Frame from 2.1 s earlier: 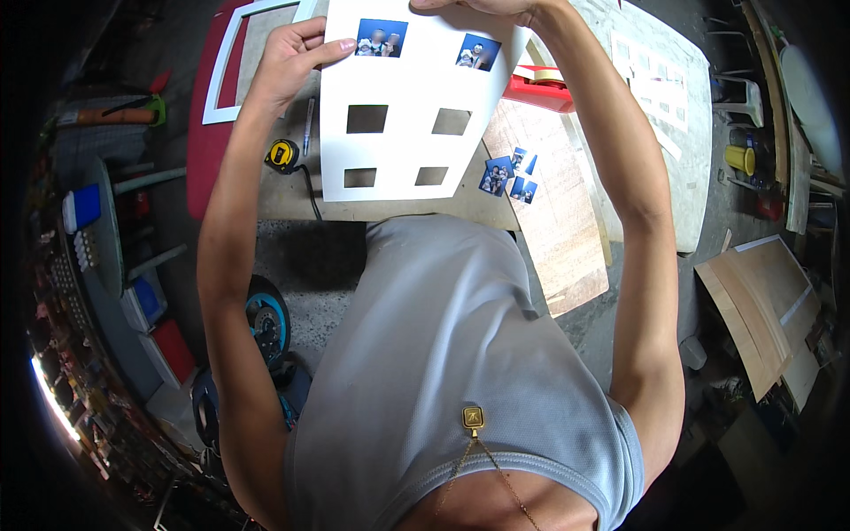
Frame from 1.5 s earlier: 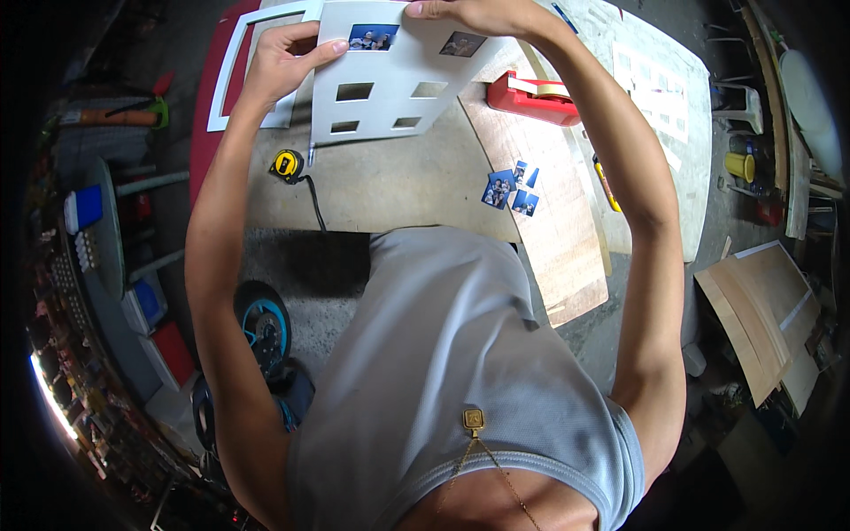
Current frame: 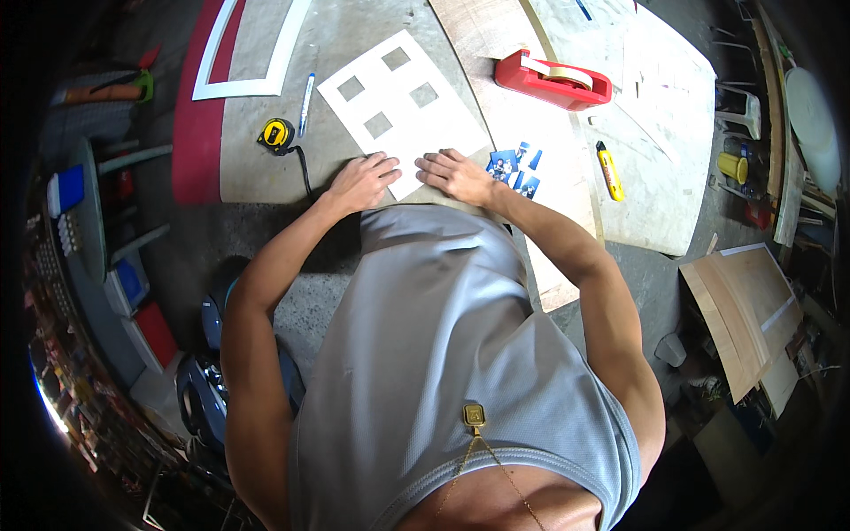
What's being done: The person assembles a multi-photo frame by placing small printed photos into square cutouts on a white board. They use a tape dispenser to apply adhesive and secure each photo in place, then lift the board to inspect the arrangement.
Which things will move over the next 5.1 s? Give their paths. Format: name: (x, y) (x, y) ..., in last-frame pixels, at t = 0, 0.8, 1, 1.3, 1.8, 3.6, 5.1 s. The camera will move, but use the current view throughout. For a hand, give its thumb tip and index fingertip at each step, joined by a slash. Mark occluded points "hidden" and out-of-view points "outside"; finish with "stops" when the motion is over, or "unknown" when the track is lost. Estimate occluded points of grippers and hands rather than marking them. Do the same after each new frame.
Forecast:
left hand: (380, 189)/(398, 173) (395, 198)/(411, 173) stops
right hand: (438, 184)/(421, 172) (433, 186)/(418, 172) (433, 187)/(418, 171) (432, 178)/(423, 166) (537, 63)/(525, 67) (428, 164)/(415, 130) (423, 161)/(419, 140)

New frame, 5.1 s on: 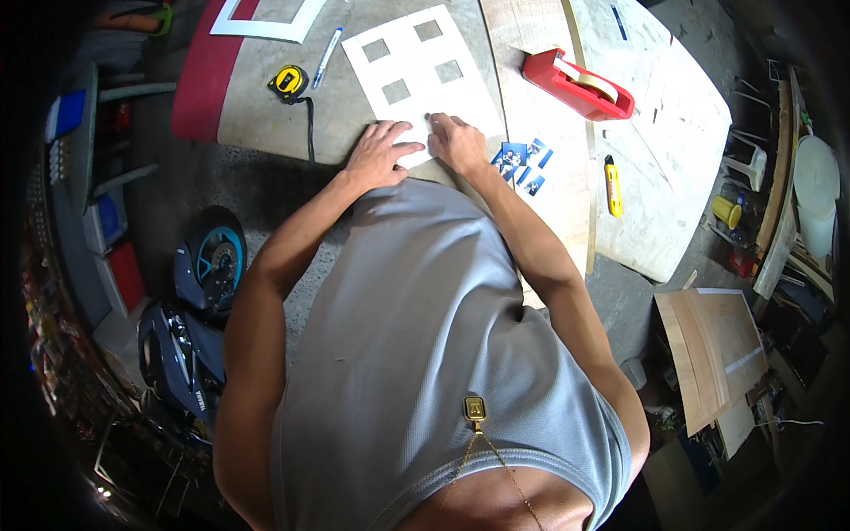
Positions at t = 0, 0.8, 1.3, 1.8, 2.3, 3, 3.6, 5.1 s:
white board with square cutouts: (422, 86) (422, 86) (422, 86) (422, 86) (421, 86) (432, 40) (486, 111) (543, 130)
left hand: (400, 167)/(420, 148) (399, 167)/(422, 147) (396, 167)/(414, 149) (391, 163)/(407, 150) (391, 159)/(407, 147) outside outside unknown
right hand: (432, 137)/(432, 116) (442, 138)/(426, 124) (440, 140)/(428, 129) (455, 153)/(444, 139) (453, 150)/(437, 132) outside (695, 56)/(621, 17) (724, 157)/(697, 104)

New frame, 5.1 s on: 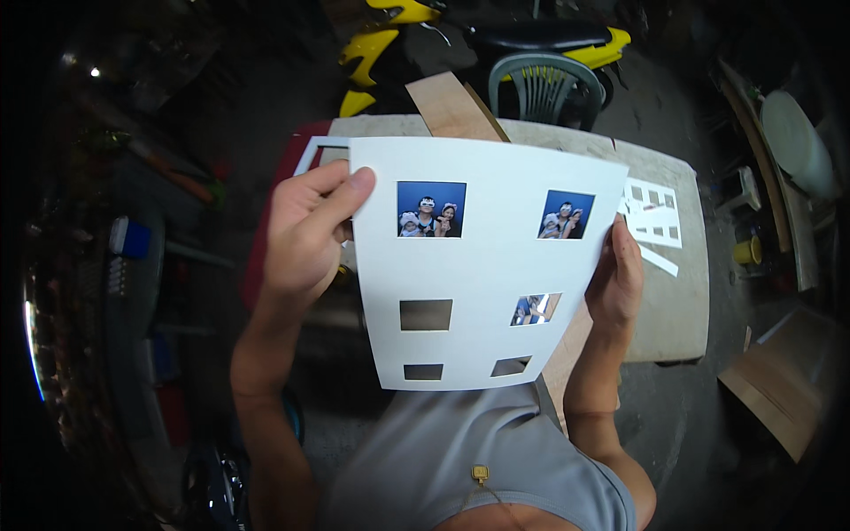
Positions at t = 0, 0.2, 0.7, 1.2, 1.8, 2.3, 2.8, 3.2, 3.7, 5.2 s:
white board with square cutouts: (485, 279) (446, 253) (427, 232) (436, 259) (435, 272) stops
left hand: (365, 170)/(395, 176) (387, 156)/(400, 165) (448, 187)/(440, 189) (420, 310)/(435, 300) (424, 341)/(435, 327) (426, 346)/(436, 328) (426, 348)/(438, 329) (427, 347)/(439, 328) (430, 352)/(437, 337) (435, 328)/(429, 322)
right hand: (621, 225)/(592, 203) (596, 187)/(602, 158) (464, 201)/(457, 204) (455, 310)/(441, 293) (463, 301)/(464, 286) (543, 220)/(536, 223) (517, 222)/(522, 230) (452, 304)/(454, 317) (435, 318)/(441, 331) (534, 229)/(536, 236)

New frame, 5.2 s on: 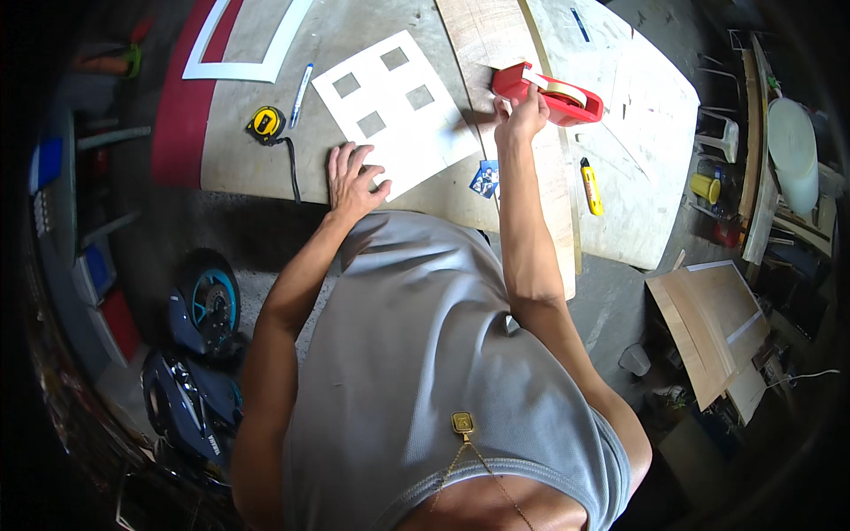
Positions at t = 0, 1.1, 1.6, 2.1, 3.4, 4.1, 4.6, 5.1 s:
left hand: (387, 181)/(380, 174) (388, 184)/(379, 172) (391, 183)/(381, 171) (386, 184)/(383, 163) (388, 179)/(396, 154) (389, 186)/(395, 143) (389, 190)/(401, 180) (389, 195)/(394, 182)
right hand: (530, 85)/(528, 92) (441, 117)/(444, 119) (386, 163)/(395, 156) (433, 129)/(445, 123) (479, 102)/(483, 108) (403, 178)/(413, 162) (423, 174)/(416, 167) (420, 194)/(415, 180)

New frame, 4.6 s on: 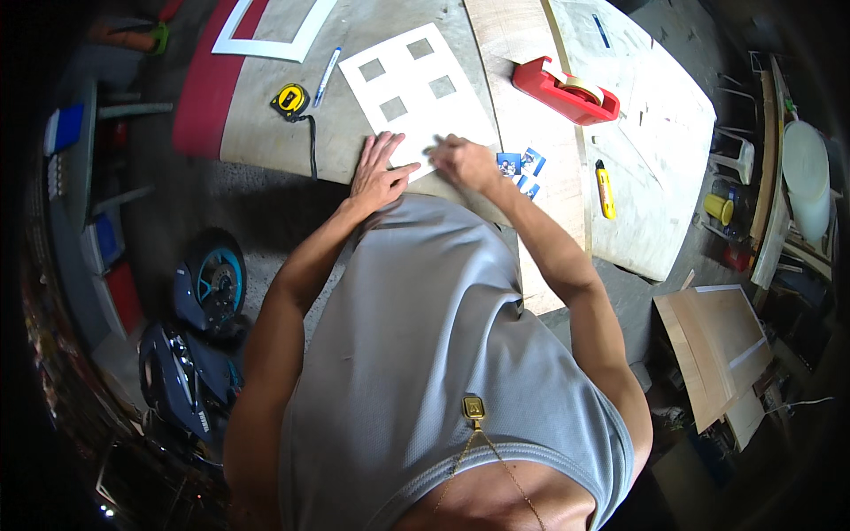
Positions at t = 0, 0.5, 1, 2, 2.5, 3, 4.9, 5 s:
white board with square cutouts: (417, 102) (417, 102) (415, 101) (422, 110) (412, 124) (412, 124) (426, 128) (425, 128)
left hand: (405, 176)/(418, 167) (404, 181)/(411, 168) (391, 147)/(364, 137) (336, 88)/(335, 77) (337, 130)/(327, 122) (336, 237)/(330, 236) (376, 116)/(359, 96) (376, 117)/(359, 97)
right hand: (439, 163)/(434, 156) (435, 182)/(431, 168) (482, 126)/(488, 110) (521, 89)/(515, 78) (502, 129)/(502, 121) (505, 275)/(496, 276) (481, 117)/(493, 114) (481, 117)/(493, 114)

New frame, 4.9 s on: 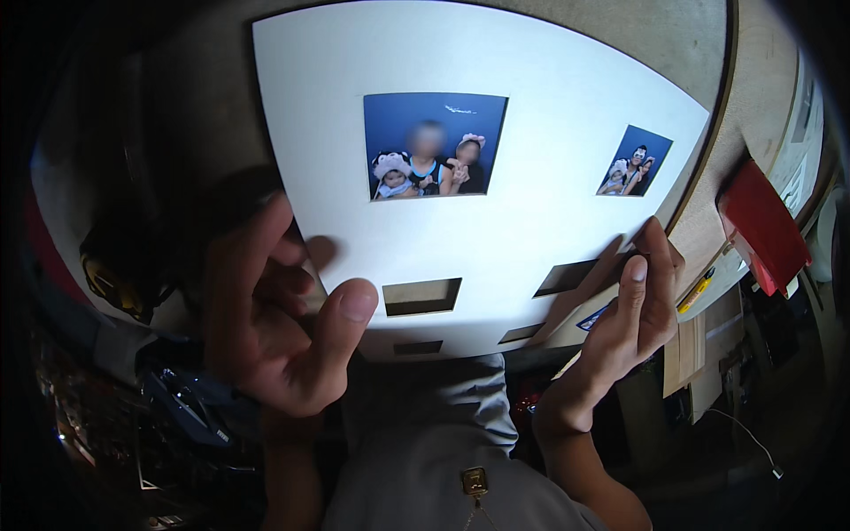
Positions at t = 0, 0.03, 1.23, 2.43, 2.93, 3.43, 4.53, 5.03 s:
white board with square cutouts: (494, 226) (494, 226) (490, 250) stops
small blue printed photo: hidden hidden (593, 282) (570, 261) (655, 255) (654, 268) (643, 272) (575, 224)
small blue printed photo: (639, 363) (639, 363) (639, 363) (639, 363) (639, 363) (623, 366) (499, 415) (443, 341)
left hand: (363, 287)/(281, 197) (364, 289)/(279, 199) (580, 281)/(606, 245) (523, 286)/(553, 253) (496, 260)/(522, 219) (564, 286)/(605, 260) (410, 278)/(424, 252) (374, 202)/(372, 145)
right hand: (635, 253)/(648, 219) (634, 253)/(648, 220) (584, 299)/(629, 279) (586, 255)/(579, 249) (661, 260)/(657, 252) (656, 277)/(654, 272) (649, 274)/(644, 271) (591, 207)/(591, 211)

